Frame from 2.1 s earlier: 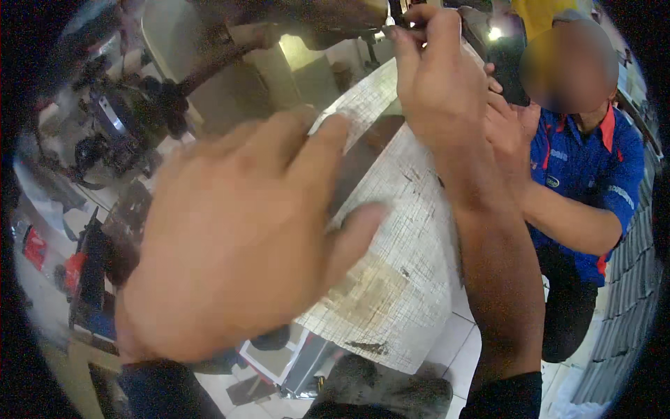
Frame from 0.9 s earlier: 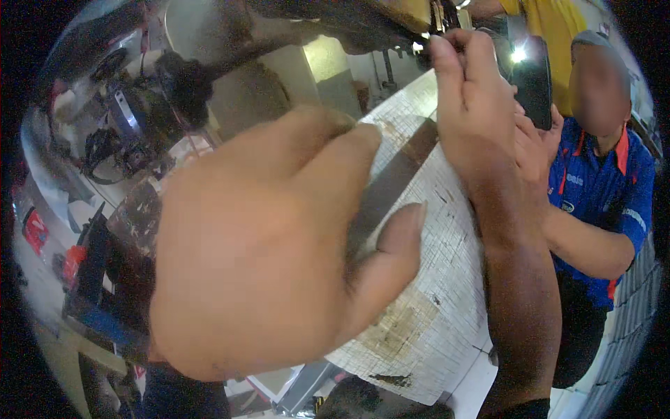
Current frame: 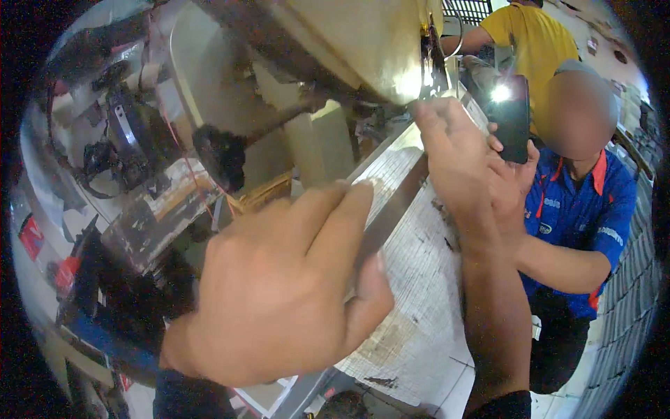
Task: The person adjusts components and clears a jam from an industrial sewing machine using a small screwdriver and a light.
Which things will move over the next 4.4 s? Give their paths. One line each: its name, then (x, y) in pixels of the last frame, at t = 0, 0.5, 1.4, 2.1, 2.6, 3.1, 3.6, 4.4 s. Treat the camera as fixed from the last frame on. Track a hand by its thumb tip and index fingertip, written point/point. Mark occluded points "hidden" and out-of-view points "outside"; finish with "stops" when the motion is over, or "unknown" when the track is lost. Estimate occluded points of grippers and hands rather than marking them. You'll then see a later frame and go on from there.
left hand: (353, 264)/(363, 194) (343, 260)/(358, 177) (369, 178)/(360, 118) (357, 147)/(347, 116) (372, 150)/(371, 103) (358, 164)/(336, 154) (362, 127)/(370, 110) (357, 163)/(370, 109)
right hand: (412, 104)/(421, 120) (422, 94)/(420, 113) (400, 98)/(412, 112) (406, 101)/(416, 111) (408, 95)/(416, 105) (411, 92)/(410, 99) (405, 96)/(410, 105) (411, 100)/(428, 65)

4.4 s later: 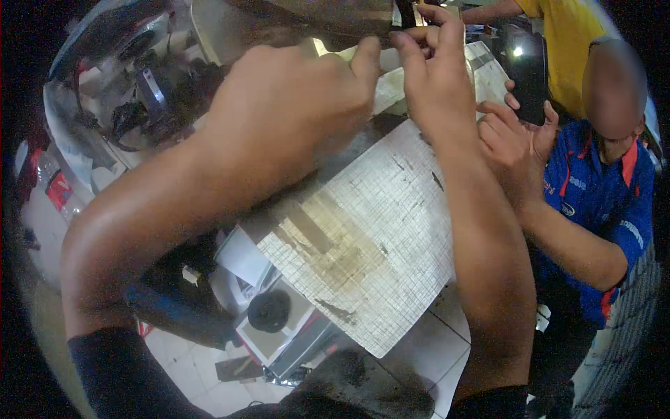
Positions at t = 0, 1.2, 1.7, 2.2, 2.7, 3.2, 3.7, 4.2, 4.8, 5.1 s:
left hand: (344, 97)/(355, 49) (349, 83)/(342, 61) (374, 71)/(363, 62) (328, 88)/(330, 75) (338, 83)/(352, 63) (376, 42)/(385, 26) (320, 104)/(345, 73) (336, 152)/(344, 142) (332, 82)/(327, 75) (340, 80)/(336, 81)
right hand: (406, 44)/(425, 12) (405, 37)/(420, 27) (401, 39)/(419, 30) (393, 33)/(411, 32) (402, 35)/(416, 45) (402, 37)/(410, 58) (399, 42)/(411, 53) (417, 43)/(427, 60) (411, 35)/(421, 54) (400, 40)/(409, 56)

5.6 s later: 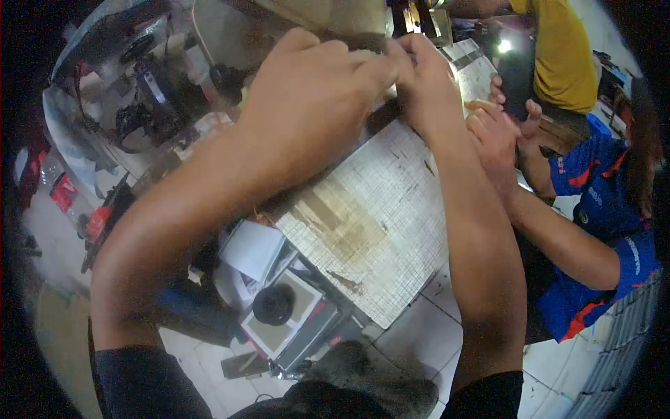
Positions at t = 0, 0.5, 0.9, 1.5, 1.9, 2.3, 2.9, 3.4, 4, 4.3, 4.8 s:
thin small metal screwdriver: hidden (397, 91) (399, 101) (415, 169) (404, 103) hidden hidden hidden hidden hidden hidden
left hand: (372, 89)/(387, 75) (357, 87)/(368, 75) (361, 90)/(364, 82) (351, 107)/(367, 97) (352, 104)/(360, 91) (361, 130)/(379, 117) (349, 66)/(353, 53) (349, 64)/(362, 48) (343, 63)/(369, 48) (333, 69)/(359, 50) (330, 70)/(349, 50)
right hand: (387, 41)/(394, 47) (421, 75)/(388, 81) (401, 93)/(405, 110) (406, 84)/(410, 128) (402, 87)/(405, 111) (398, 104)/(419, 103) (393, 36)/(396, 48) (395, 41)/(395, 43) stops

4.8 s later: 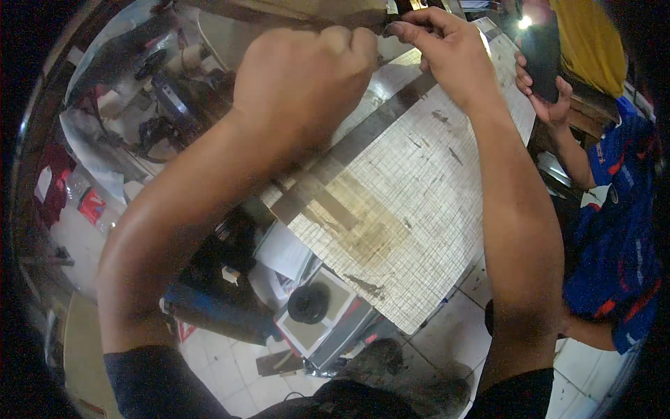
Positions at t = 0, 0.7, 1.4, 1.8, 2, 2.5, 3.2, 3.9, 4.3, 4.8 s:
left hand: (336, 65)/(351, 41) (347, 62)/(358, 47) (348, 61)/(355, 46) (353, 61)/(357, 47) (351, 60)/(355, 46) (351, 62)/(364, 34) (353, 65)/(373, 33) (337, 75)/(356, 41) (314, 79)/(340, 47) (334, 80)/(366, 45)
right hand: (398, 29)/(399, 28) (395, 30)/(399, 25) (395, 30)/(399, 26) (392, 31)/(398, 29) (392, 30)/(394, 20) (403, 37)/(410, 5) (393, 30)/(397, 20) (395, 32)/(404, 21) (395, 34)/(408, 26) (408, 29)/(413, 27)

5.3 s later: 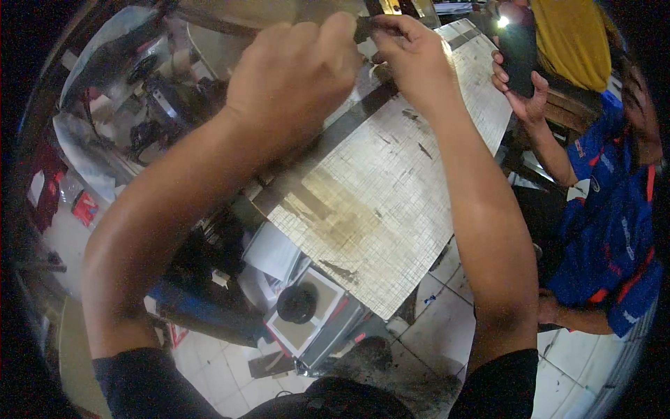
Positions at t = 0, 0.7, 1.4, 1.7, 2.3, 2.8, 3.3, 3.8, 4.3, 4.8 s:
thin small metal screwdriver: hidden hidden hidden hidden hidden hidden hidden (405, 30) (425, 48) (405, 29)
left hand: (324, 74)/(340, 44) (332, 73)/(327, 62) (343, 69)/(335, 58) (348, 69)/(341, 53) (326, 69)/(350, 39) (253, 104)/(283, 63) (212, 71)/(206, 50) (277, 58)/(277, 58) (272, 64)/(272, 65) (265, 217)/(249, 164)
right hand: (372, 35)/(375, 24) (375, 30)/(388, 25) (381, 28)/(392, 26) (371, 32)/outside (369, 39)/outside (381, 28)/(382, 16) (375, 33)/(384, 15) (388, 29)/(389, 14) (396, 44)/(406, 24) (368, 55)/(369, 41)

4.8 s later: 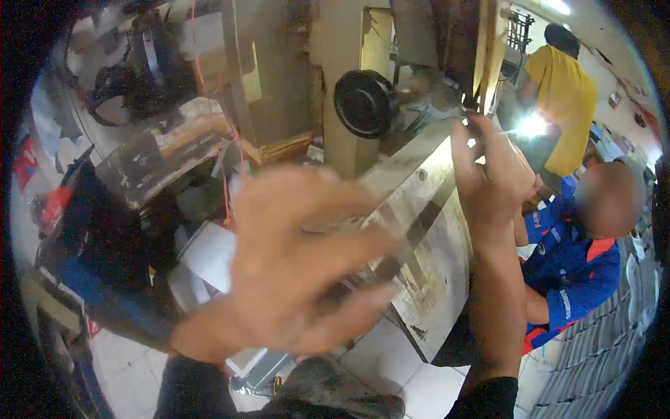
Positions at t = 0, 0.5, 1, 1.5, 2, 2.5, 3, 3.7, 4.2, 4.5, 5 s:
thin small metal screwdriver: (507, 132) (492, 130) (482, 117) (473, 105) (488, 114) hidden hidden hidden hidden hidden hidden
left hand: (378, 293)/(381, 230) (380, 294)/(402, 272) (440, 94)/(452, 43) (465, 46)/(424, 56) (443, 69)/(413, 66) (436, 50)/(412, 49) (408, 35)/(388, 36) (405, 44)/(383, 38) (422, 78)/(397, 56) (433, 87)/(411, 61) (458, 92)/(446, 55)
right hand: (457, 127)/(471, 119) (474, 122)/(485, 123) (481, 117)/(493, 122) (469, 107)/(487, 116) (492, 119)/(501, 104) (485, 108)/(506, 77) (479, 109)/(491, 76) (478, 112)/(485, 99) (466, 133)/(485, 106) (454, 146)/(471, 118) (488, 113)/(486, 107)

